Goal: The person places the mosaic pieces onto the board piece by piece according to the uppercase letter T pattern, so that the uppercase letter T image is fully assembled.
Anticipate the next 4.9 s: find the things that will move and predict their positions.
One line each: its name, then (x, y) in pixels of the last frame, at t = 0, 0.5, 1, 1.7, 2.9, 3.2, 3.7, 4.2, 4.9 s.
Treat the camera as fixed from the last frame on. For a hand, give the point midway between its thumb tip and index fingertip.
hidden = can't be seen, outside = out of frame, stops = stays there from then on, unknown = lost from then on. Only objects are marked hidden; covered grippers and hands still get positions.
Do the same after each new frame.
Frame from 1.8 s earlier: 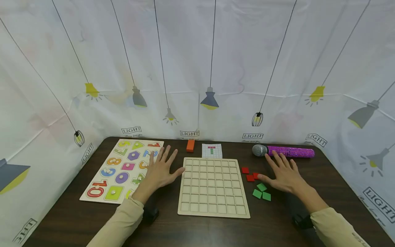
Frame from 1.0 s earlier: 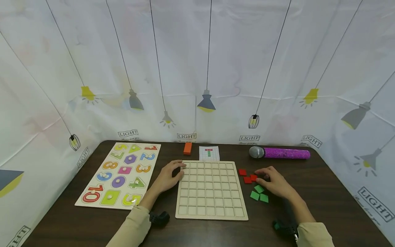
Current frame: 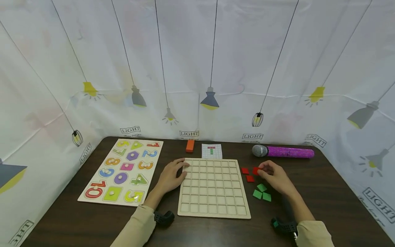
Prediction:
red square mosaic tile: (256, 171) (246, 168) (234, 165) (220, 166) (204, 167) stops
right hand: (263, 168) (254, 165) (242, 163) (229, 163) (213, 164) (211, 165) (210, 166) (224, 162) (250, 164)

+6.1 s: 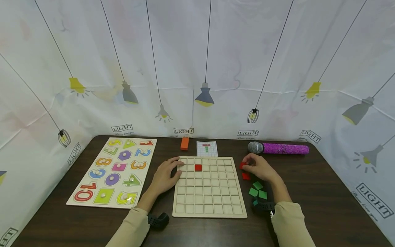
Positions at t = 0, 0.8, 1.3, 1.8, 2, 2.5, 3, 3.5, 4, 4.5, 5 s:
red square mosaic tile: (243, 165) (239, 159) (234, 159) (228, 160) (224, 161) (214, 163) (210, 165) (207, 167) stops
right hand: (248, 163) (244, 157) (242, 157) (236, 158) (232, 159) (222, 160) (219, 162) stops

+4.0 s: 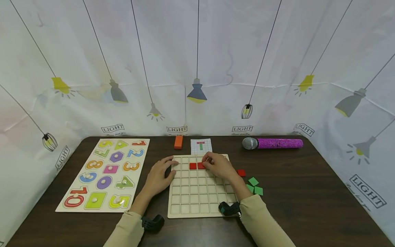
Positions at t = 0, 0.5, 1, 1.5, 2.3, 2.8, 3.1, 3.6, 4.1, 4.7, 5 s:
red square mosaic tile: (241, 173) (241, 173) (241, 173) (241, 173) (241, 173) (241, 174) (241, 173) (242, 171) (235, 168) (224, 165) (220, 164)
right hand: (209, 162) (209, 162) (211, 162) (228, 159) (245, 167) (247, 170) (247, 170) (247, 168) (240, 163) (230, 161) (227, 160)

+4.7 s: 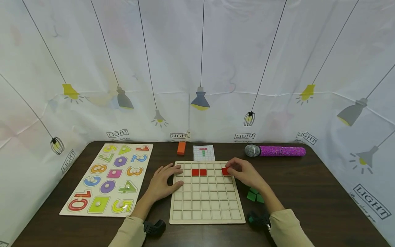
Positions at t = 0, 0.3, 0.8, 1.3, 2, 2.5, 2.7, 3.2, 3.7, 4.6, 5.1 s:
red square mosaic tile: (226, 171) (222, 170) (216, 170) (213, 171) stops
right hand: (232, 167) (229, 166) (223, 166) (221, 166) (219, 167) (219, 168) (219, 168) (218, 168) (221, 167) (240, 172) (253, 179)

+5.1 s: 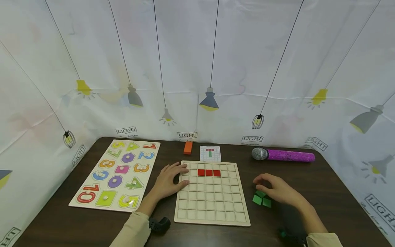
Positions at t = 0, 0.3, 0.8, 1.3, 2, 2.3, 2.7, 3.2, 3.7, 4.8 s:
green square mosaic tile: (260, 193) (260, 193) (261, 193) (262, 192) (260, 187) (254, 183) (247, 180) (239, 177) (230, 176) (218, 176)
right hand: (259, 182) (263, 186) (264, 190) (266, 189) (263, 183) (259, 179) (253, 176) (246, 173) (236, 172) (225, 173)

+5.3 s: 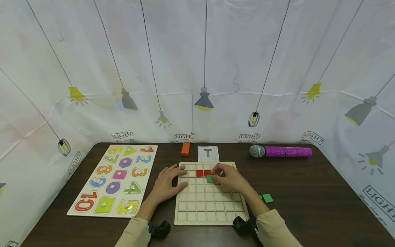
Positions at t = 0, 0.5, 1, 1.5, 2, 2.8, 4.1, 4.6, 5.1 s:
green square mosaic tile: (268, 198) (268, 198) (268, 198) (268, 198) (268, 198) (268, 198) (267, 198) (266, 193) (257, 187)
right hand: (218, 174) (217, 175) (216, 176) (220, 175) (233, 175) (251, 180) (272, 195) (272, 188) (265, 183)

